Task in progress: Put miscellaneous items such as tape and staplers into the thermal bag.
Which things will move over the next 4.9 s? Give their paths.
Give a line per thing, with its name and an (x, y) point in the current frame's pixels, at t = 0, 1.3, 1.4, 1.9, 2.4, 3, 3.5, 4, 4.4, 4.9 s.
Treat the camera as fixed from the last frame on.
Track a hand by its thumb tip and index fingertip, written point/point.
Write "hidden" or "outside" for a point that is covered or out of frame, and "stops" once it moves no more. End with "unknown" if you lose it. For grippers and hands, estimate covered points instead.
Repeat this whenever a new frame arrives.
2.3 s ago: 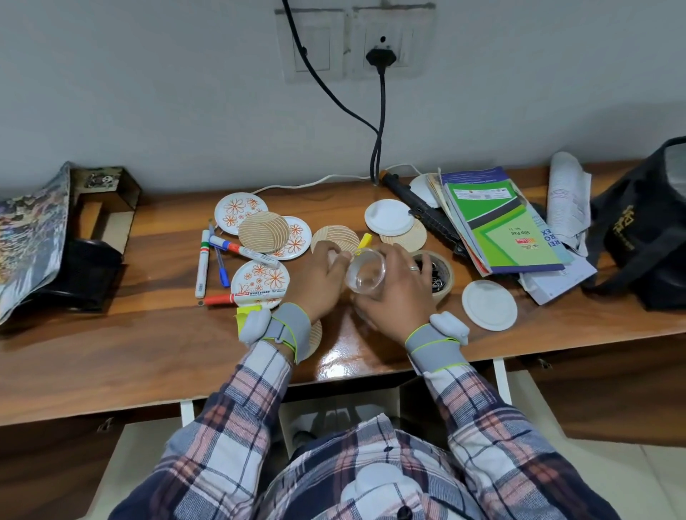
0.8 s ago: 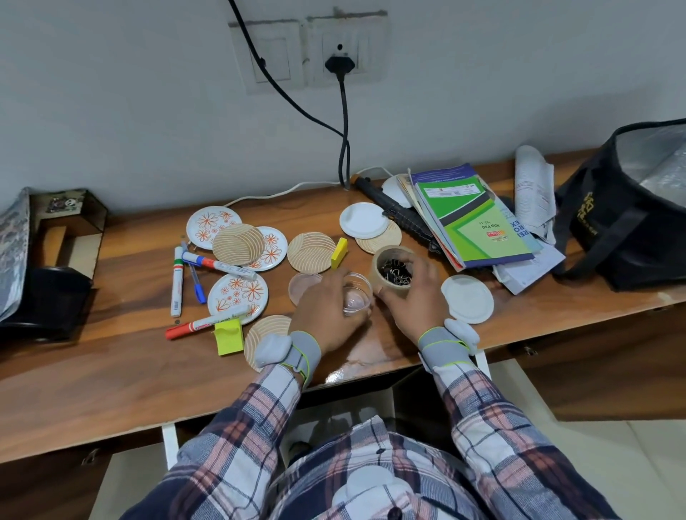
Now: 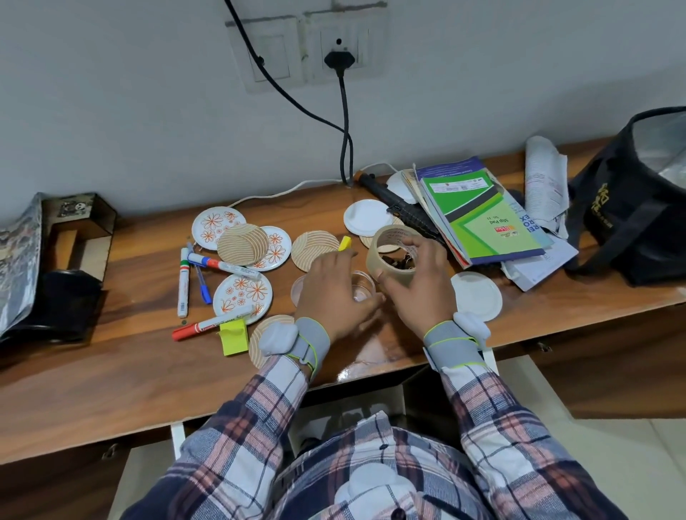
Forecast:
roll of beige tape: (396, 253) outside outside outside hidden hidden hidden hidden hidden hidden
bunch of black binder clips: (399, 258) (399, 258) (399, 258) (399, 258) (399, 258) (399, 258) (380, 249) (376, 256) (377, 259) (383, 260)
left hand: (380, 291)/(353, 247) outside (677, 155)/(669, 132) (557, 179)/(567, 141) (366, 251)/(353, 220) (378, 312)/(356, 264) (373, 305)/(356, 266) stops
right hand: (379, 274)/(403, 244) outside outside (569, 171)/(581, 149) (363, 240)/(363, 225) (399, 300)/(409, 264) (391, 295)/(411, 271) (396, 301)/(404, 279) (404, 299)/(409, 284) (400, 299)/(403, 283)

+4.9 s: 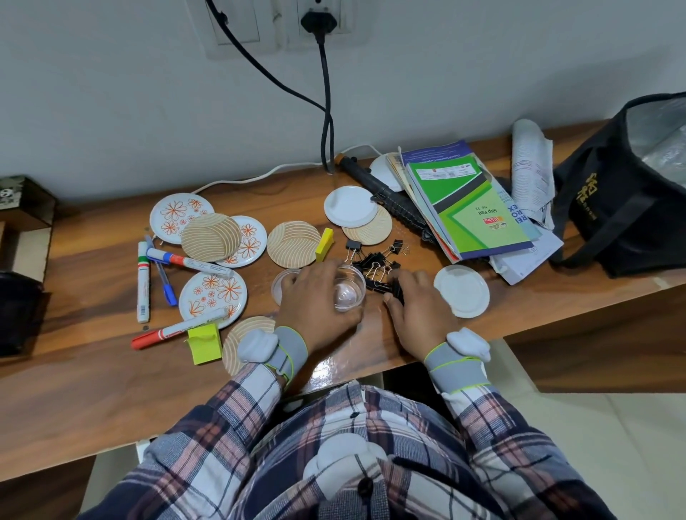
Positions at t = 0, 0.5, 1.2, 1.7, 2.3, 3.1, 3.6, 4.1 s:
bunch of black binder clips: (379, 271) (376, 268) (376, 271) (351, 281) (361, 277) (364, 268) (356, 266) (346, 287)
right hand: (387, 297)/(390, 279) (385, 296)/(388, 281) (374, 278)/(372, 270) (345, 297)/(336, 259) (369, 290)/(376, 246) (375, 266)/(376, 254) (358, 262)/(359, 252) (365, 269)/(362, 261)

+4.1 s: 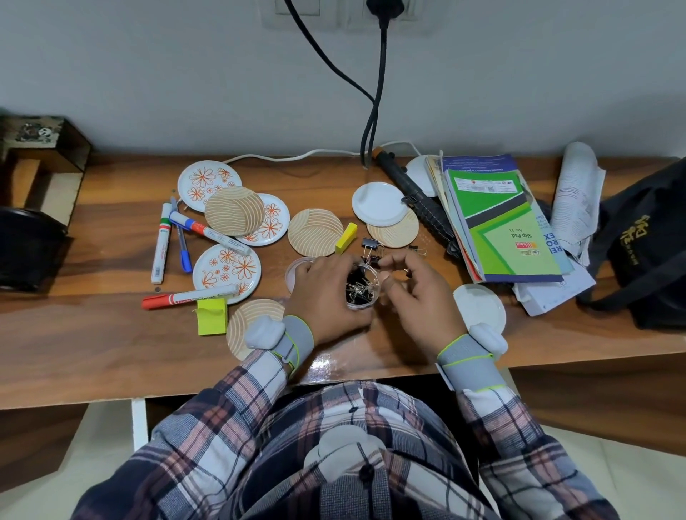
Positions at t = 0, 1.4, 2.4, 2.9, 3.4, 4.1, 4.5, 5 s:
right hand: (384, 274)/(383, 265) (394, 278)/(398, 267) (389, 289)/(392, 280) (387, 270)/(385, 262) (385, 274)/(373, 257) (381, 283)/(375, 241) (380, 280)/(386, 266) (393, 267)/(395, 263)

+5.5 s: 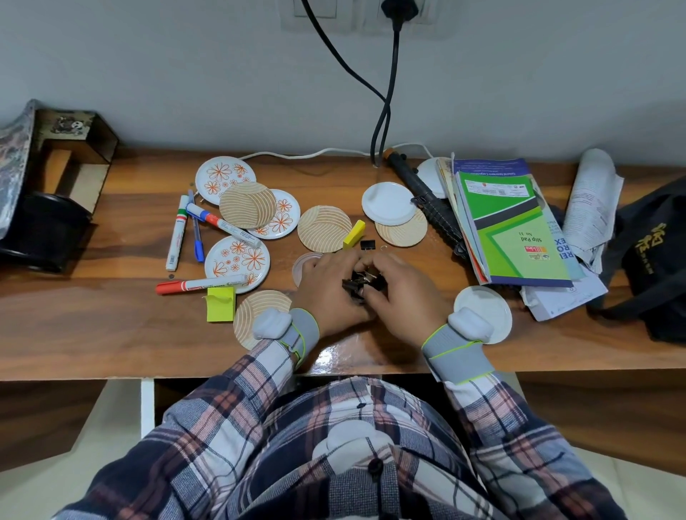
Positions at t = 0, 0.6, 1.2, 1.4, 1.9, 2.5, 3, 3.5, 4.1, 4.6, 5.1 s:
clear plastic jar: (364, 289) (366, 281) (364, 281) (364, 282) (364, 282) (364, 283) (363, 283) (360, 293) (338, 289) (304, 296) (355, 285)
clear round plastic lid: (304, 267) (304, 267) (304, 267) (304, 267) (304, 267) (304, 267) (304, 267) (304, 267) (321, 275) (334, 281) (396, 290)
bunch of black binder clips: (364, 283) (366, 281) (363, 281) (364, 282) (364, 282) (363, 283) (363, 283) (362, 287) (337, 289) (303, 296) (354, 285)
left hand: (375, 302)/(369, 263) (377, 305)/(364, 264) (375, 305)/(364, 262) (374, 304)/(365, 261) (377, 305)/(364, 262) (376, 306)/(363, 263) (376, 308)/(363, 263) (371, 304)/(362, 274) (355, 313)/(334, 266) (327, 317)/(300, 272) (372, 309)/(355, 262)
right hand: (364, 289)/(359, 268) (386, 279)/(379, 242) (373, 256)/(374, 247) (368, 263)/(366, 253) (367, 262)/(367, 234) (371, 262)/(376, 251) (383, 260)/(387, 251) (357, 293)/(358, 274) (372, 256)/(357, 253) (335, 310)/(347, 303) (389, 310)/(405, 288)

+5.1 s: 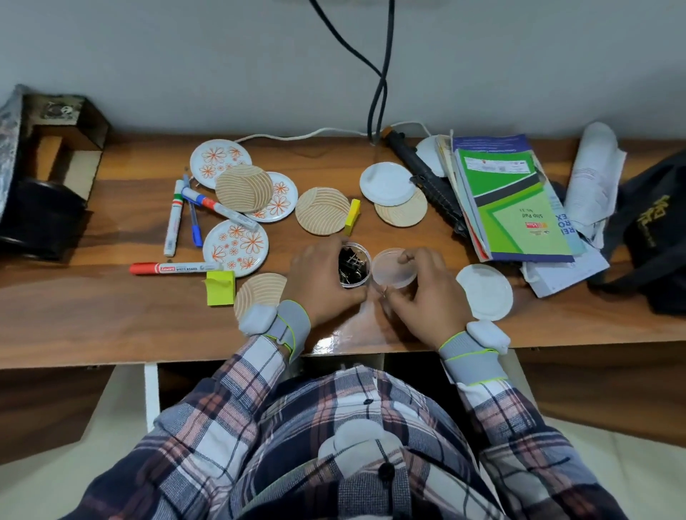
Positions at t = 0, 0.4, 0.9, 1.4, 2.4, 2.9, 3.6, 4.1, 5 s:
clear plastic jar: (353, 265) (350, 262) (358, 267) (357, 266) (344, 265) (344, 261) (368, 268) (535, 363) outside
clear round plastic lid: (393, 269) (360, 261) (354, 261) (354, 262) (346, 262) (345, 257) (367, 266) (568, 369) outside
bunch of black binder clips: (352, 265) (343, 261) (350, 266) (350, 267) (348, 269) (350, 272) (354, 277) (488, 336) outside
left hand: (370, 287)/(351, 242) (358, 283)/(340, 244) (355, 285)/(341, 250) (352, 286)/(340, 250) (356, 290)/(342, 252) (340, 275)/(337, 260) (347, 293)/(358, 261) (595, 451)/(601, 388) outside
right hand: (387, 288)/(402, 265) (342, 278)/(354, 239) (348, 287)/(333, 255) (342, 286)/(334, 254) (344, 288)/(351, 265) (334, 280)/(349, 267) (333, 286)/(360, 264) (587, 421)/(596, 402) outside

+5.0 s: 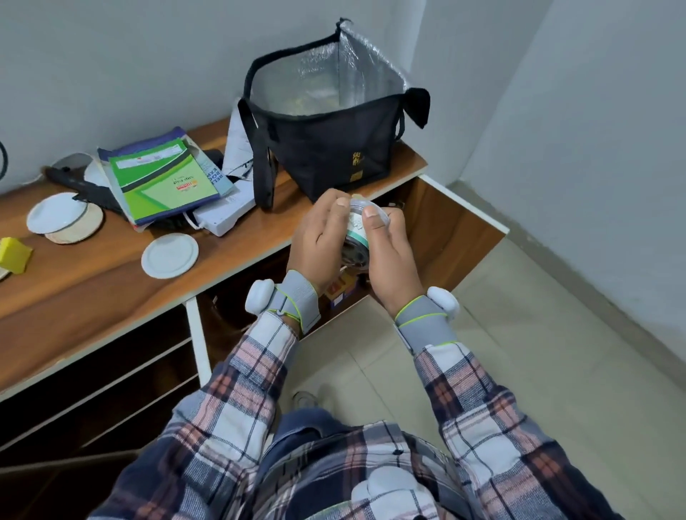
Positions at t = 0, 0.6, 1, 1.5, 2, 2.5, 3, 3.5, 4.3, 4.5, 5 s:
clear plastic jar: (360, 234) (337, 124) (322, 85) (315, 101) (307, 117) (300, 132) stops
clear round plastic lid: (369, 210) (343, 107) (321, 73) (313, 93) (305, 113) (298, 131) stops
stack of notebooks with green cover: (161, 178) (161, 178) (161, 178) (161, 178) (161, 178) (161, 178) (162, 179) (155, 176) (75, 260) (69, 261) (64, 270)
left hand: (340, 199)/(351, 218) (355, 116)/(332, 84) (350, 75)/(323, 41) (340, 101)/(322, 65) (278, 101)/(260, 88) (158, 176)/(118, 167) (142, 190)/(105, 194) (127, 182)/(105, 187) (34, 275)/(3, 281) (52, 280)/outside (129, 225)/(94, 209)
right hand: (368, 208)/(362, 216) (347, 85)/(347, 86) (339, 48)/(337, 43) (331, 92)/(325, 75) (278, 93)/(268, 87) (172, 168)/(170, 161) (181, 177)/(182, 160) (174, 168)/(161, 151) (102, 244)/(76, 237) (104, 252)/(77, 242) (129, 213)/(108, 210)

